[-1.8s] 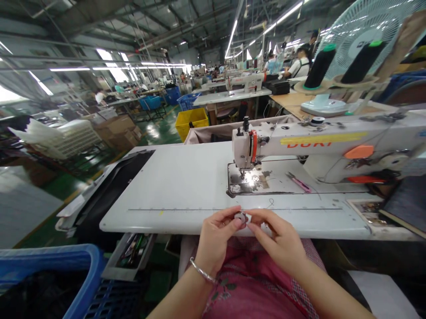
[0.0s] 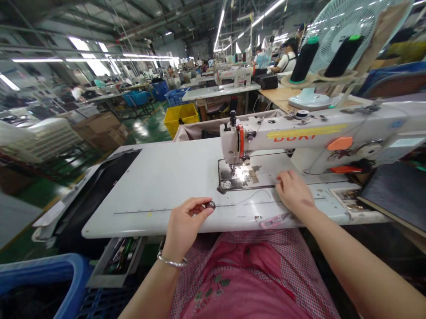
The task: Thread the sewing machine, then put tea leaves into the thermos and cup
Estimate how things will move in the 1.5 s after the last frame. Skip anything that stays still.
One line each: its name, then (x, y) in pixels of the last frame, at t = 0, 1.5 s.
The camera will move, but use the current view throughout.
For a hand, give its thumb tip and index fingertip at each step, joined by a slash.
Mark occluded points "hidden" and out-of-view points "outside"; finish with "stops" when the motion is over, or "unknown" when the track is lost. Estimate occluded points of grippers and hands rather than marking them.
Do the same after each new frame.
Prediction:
metal bobbin case: (210, 205) (202, 221)
pink thread snips: (274, 221) (235, 274)
left hand: (212, 210)/(210, 203) (204, 225)/(200, 215)
right hand: (282, 183)/(280, 181) (242, 259)/(237, 262)

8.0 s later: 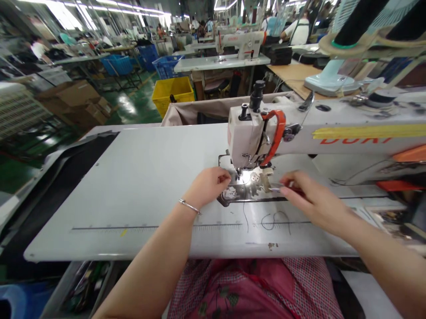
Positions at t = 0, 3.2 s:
pink thread snips: (280, 186) (307, 208)
left hand: (229, 183)/(232, 184) (219, 179)/(226, 175)
right hand: (277, 187)/(277, 183) (295, 211)/(299, 202)

